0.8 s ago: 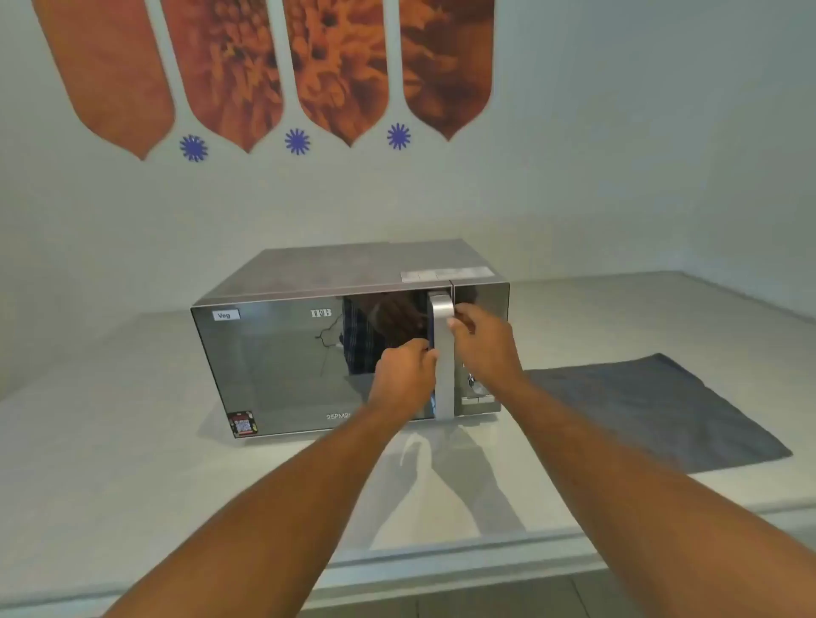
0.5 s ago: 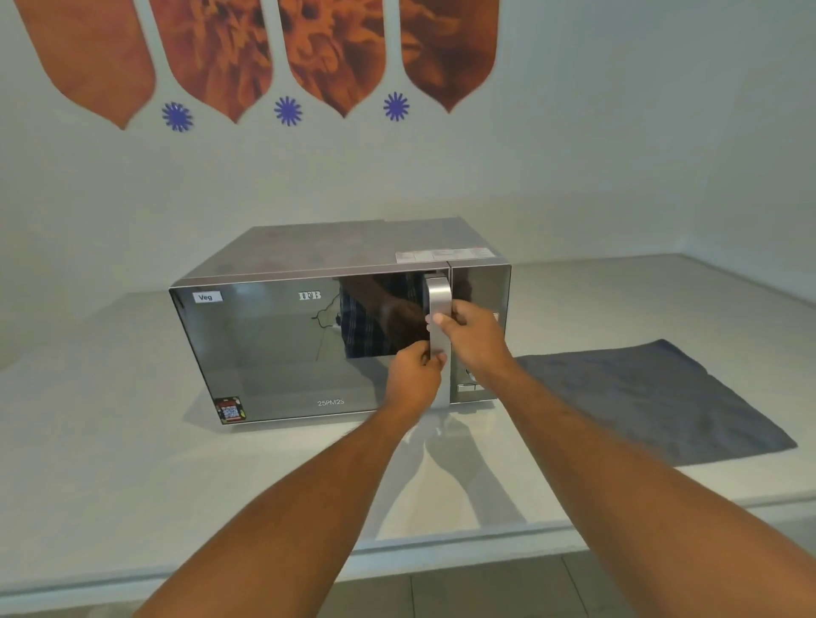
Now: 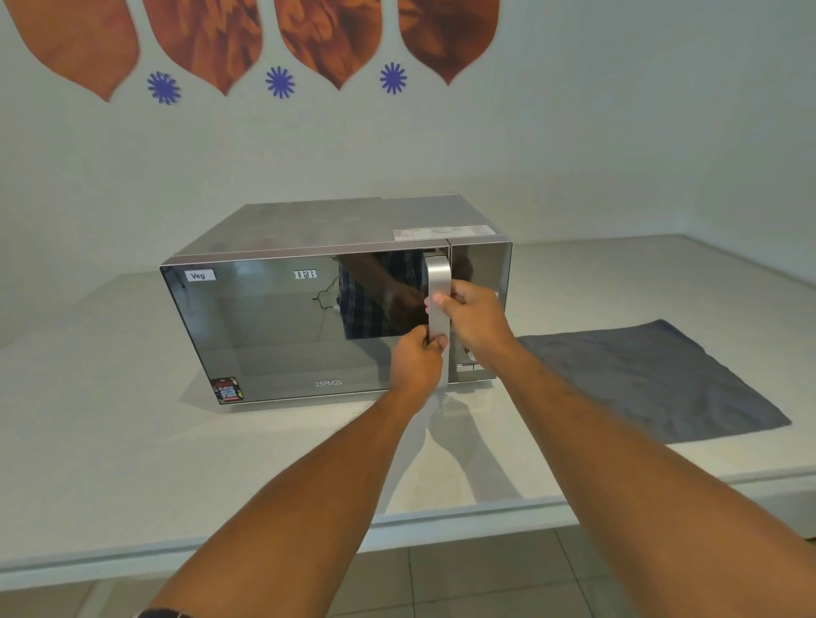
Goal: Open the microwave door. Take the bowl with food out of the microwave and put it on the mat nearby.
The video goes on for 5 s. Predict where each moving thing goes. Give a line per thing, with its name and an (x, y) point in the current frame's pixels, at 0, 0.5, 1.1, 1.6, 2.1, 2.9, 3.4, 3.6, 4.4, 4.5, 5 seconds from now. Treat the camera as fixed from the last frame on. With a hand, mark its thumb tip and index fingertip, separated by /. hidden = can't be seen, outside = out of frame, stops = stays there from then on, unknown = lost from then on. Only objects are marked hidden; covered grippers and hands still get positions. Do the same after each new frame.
mirrored microwave door: (316, 325) (306, 351) (252, 400) (216, 410) (166, 429) (104, 433) stops
glass bowl with food: hidden hidden hidden (337, 309) (337, 309) (337, 309) (338, 311) (338, 311) (405, 371) (436, 381) (581, 369)
left hand: (443, 333)/(441, 333) (448, 388)/(425, 361) (448, 486)/(421, 433) (359, 475)/(298, 428) (308, 430)/(233, 395) (317, 306)/(300, 290) (310, 305)/(316, 306) (307, 308)/(315, 309) (375, 380)/(369, 356) (406, 393)/(400, 366) (554, 372)/(557, 351)
right hand: (433, 291)/(433, 287) (476, 309)/(470, 303) (373, 396)/(364, 382) (360, 378)/(350, 380) (361, 361)/(353, 367) (366, 300)/(367, 297) (356, 292)/(348, 299) (359, 299)/(350, 306) (441, 358)/(426, 350) (475, 370)/(458, 359) (626, 370)/(614, 360)

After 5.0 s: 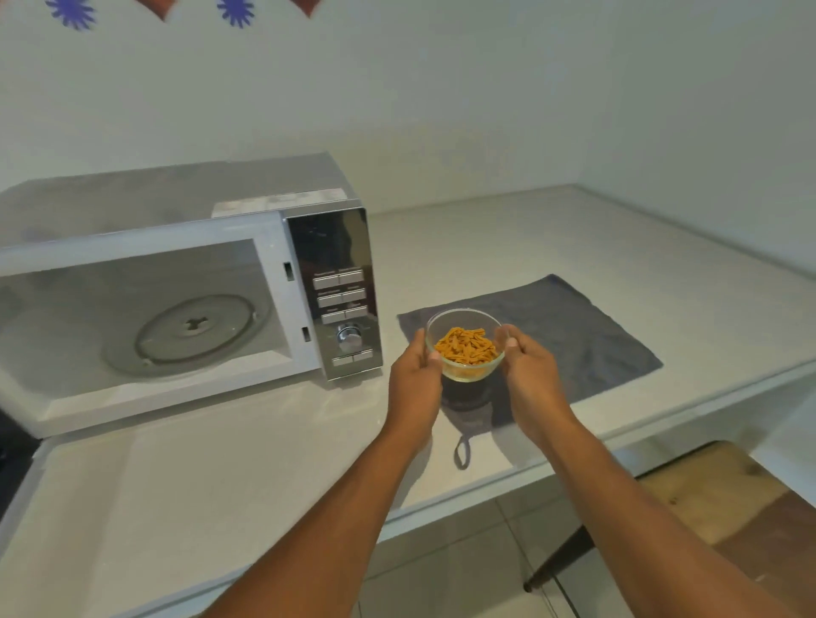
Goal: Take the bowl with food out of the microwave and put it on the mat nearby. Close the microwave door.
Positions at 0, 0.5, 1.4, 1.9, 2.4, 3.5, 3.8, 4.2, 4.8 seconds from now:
mirrored microwave door: (13, 465) (13, 465) (13, 465) (13, 465) outside (72, 416) (115, 376) (144, 351) (149, 340)
glass bowl with food: (465, 345) (490, 336) stops
left hand: (435, 354)/(439, 329) (462, 340)/(459, 325) (258, 428)/(253, 402) outside outside (105, 597)/(89, 575) (220, 465)/(222, 440) (271, 374)/(275, 359) (284, 336)/(281, 329)
right hand: (509, 340)/(499, 330) (532, 331)/(509, 330) (317, 385)/(308, 389) outside unknown

